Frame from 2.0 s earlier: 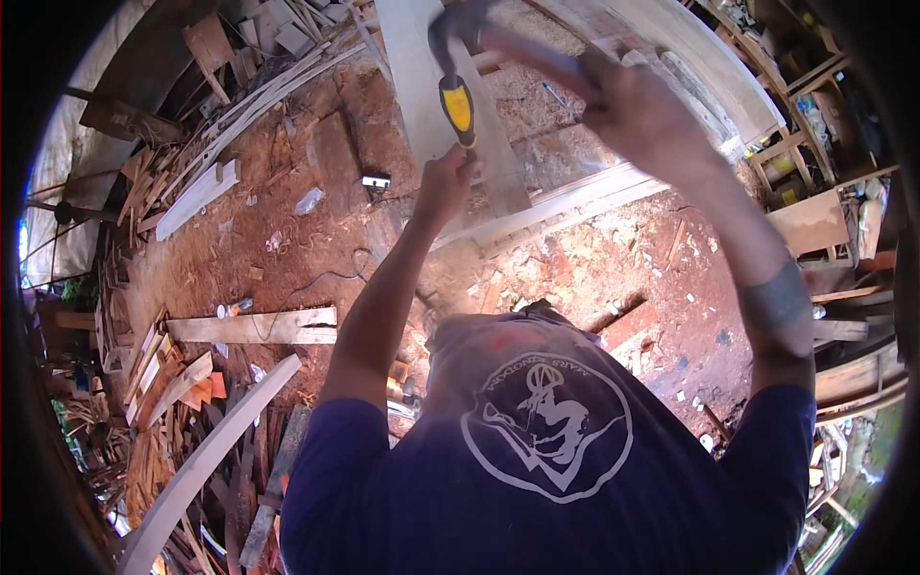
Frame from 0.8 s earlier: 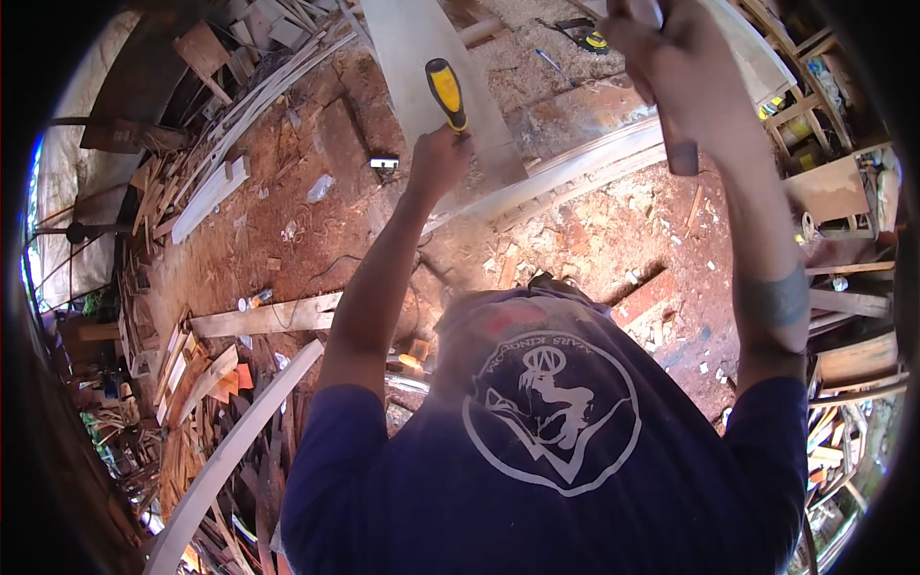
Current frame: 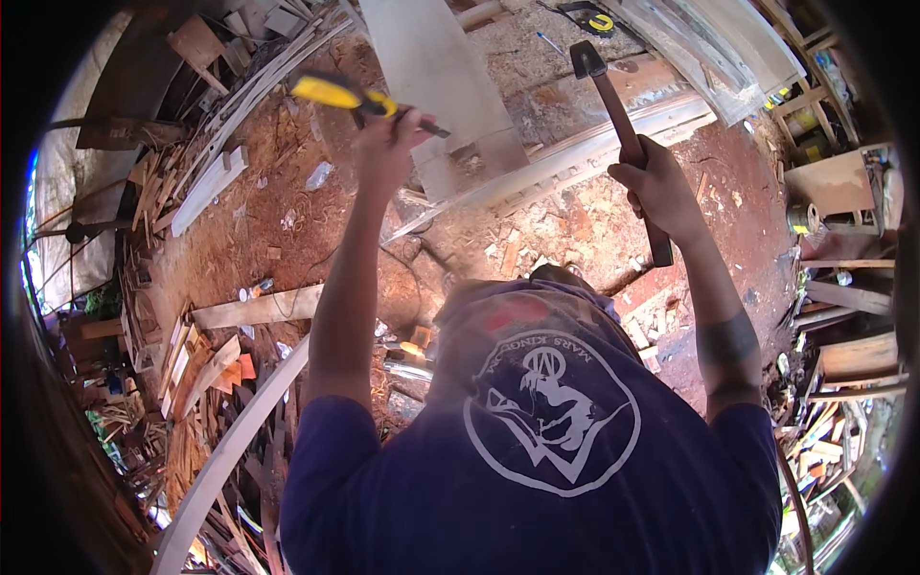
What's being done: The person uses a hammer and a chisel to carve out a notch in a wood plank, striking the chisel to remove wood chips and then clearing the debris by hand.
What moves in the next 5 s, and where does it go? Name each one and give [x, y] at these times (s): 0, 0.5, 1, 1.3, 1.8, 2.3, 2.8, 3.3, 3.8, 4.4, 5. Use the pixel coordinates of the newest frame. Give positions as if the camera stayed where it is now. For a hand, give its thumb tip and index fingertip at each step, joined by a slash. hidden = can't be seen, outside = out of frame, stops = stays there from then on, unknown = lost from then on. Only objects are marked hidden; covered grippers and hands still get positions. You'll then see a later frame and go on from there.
chisel with yellow and black handle: [368, 103] [425, 96] [431, 90] [434, 90] [431, 94] [431, 92] [437, 98] [468, 207] [412, 100] stops
claw hammer with wooden handle: [627, 141] [608, 121] [584, 73] [565, 24] outside outside [675, 21] [637, 14] [641, 27] [612, 16] outside
left hand: [411, 114]/[422, 119] [450, 117]/[449, 120] [452, 116]/[451, 116] [453, 115]/[452, 117] [449, 119]/[446, 121] [454, 118]/[452, 118] [459, 123]/[456, 123] [475, 185]/[468, 176] [438, 121]/[437, 118] stops
right hand: [613, 170]/[624, 173] [597, 155]/[613, 155] [583, 121]/[603, 115] [571, 65]/[593, 55] [543, 4]/outside outside outside [603, 40]/[617, 40] [607, 53]/[621, 52] [583, 50]/[595, 47] outside

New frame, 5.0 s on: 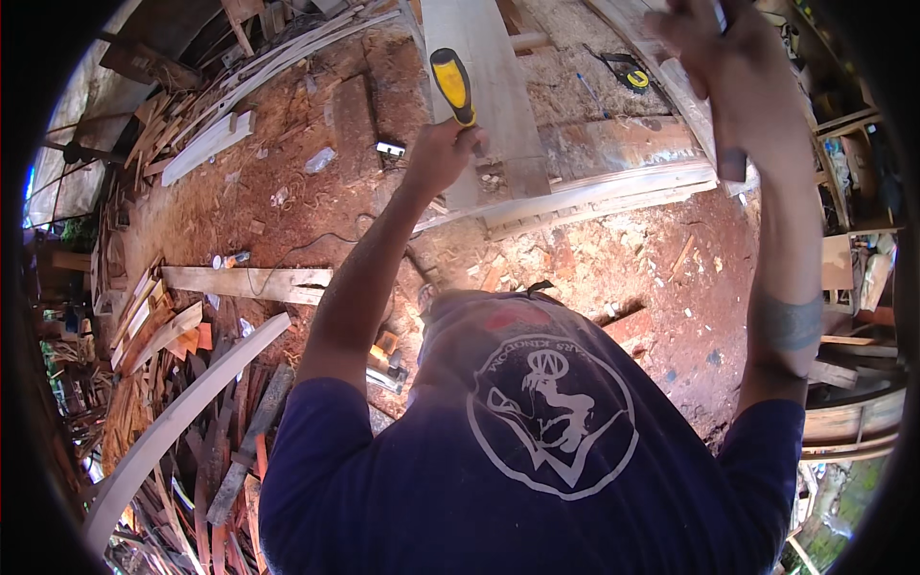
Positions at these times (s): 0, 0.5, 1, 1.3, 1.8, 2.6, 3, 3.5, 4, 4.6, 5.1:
chisel with yellow and black handle: [460, 103] [459, 106] [467, 106] [473, 124] [434, 82] [456, 96] [464, 106] [464, 115] [461, 116] [458, 104] [462, 115]
claw hammer with wooden handle: [719, 29] [734, 89] [735, 53] [569, 79] [717, 81] [644, 53] [536, 76] [533, 49] [570, 37] [677, 81] [637, 63]
left hand: [479, 131]/[476, 131] [483, 133]/[479, 137] [481, 135]/[478, 137] [479, 155]/[474, 151] [462, 123]/[459, 112] [473, 137]/[476, 131] [474, 143]/[477, 139] [474, 146]/[478, 141] [471, 149]/[474, 146] [485, 134]/[480, 126] [484, 140]/[483, 136]
right hand: [668, 14]/[685, 19] outside outside [626, 109]/[622, 88] [678, 85]/[691, 94] [628, 63]/[653, 65] [591, 79]/[589, 59] [602, 75]/[597, 50] [621, 96]/[615, 60] [671, 109]/[682, 96] [661, 115]/[666, 98]

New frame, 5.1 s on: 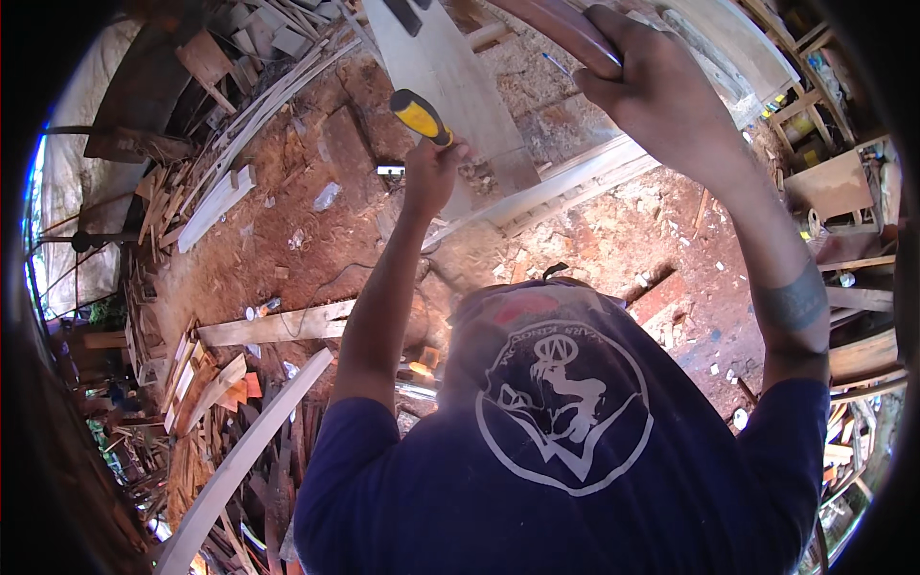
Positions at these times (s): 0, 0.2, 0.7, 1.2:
chisel with yellow and black handle: [433, 128] [433, 136] [449, 128] [541, 242]
claw hammer with wooden handle: [561, 29] [540, 18] [549, 34] [667, 281]
left hand: [462, 146]/[459, 143] [462, 148]/[460, 146] [465, 148]/[461, 142] [528, 232]/[528, 221]
right hand: [602, 74]/[604, 54] [594, 72]/[602, 52] [594, 106]/[589, 83] [627, 283]/[636, 277]

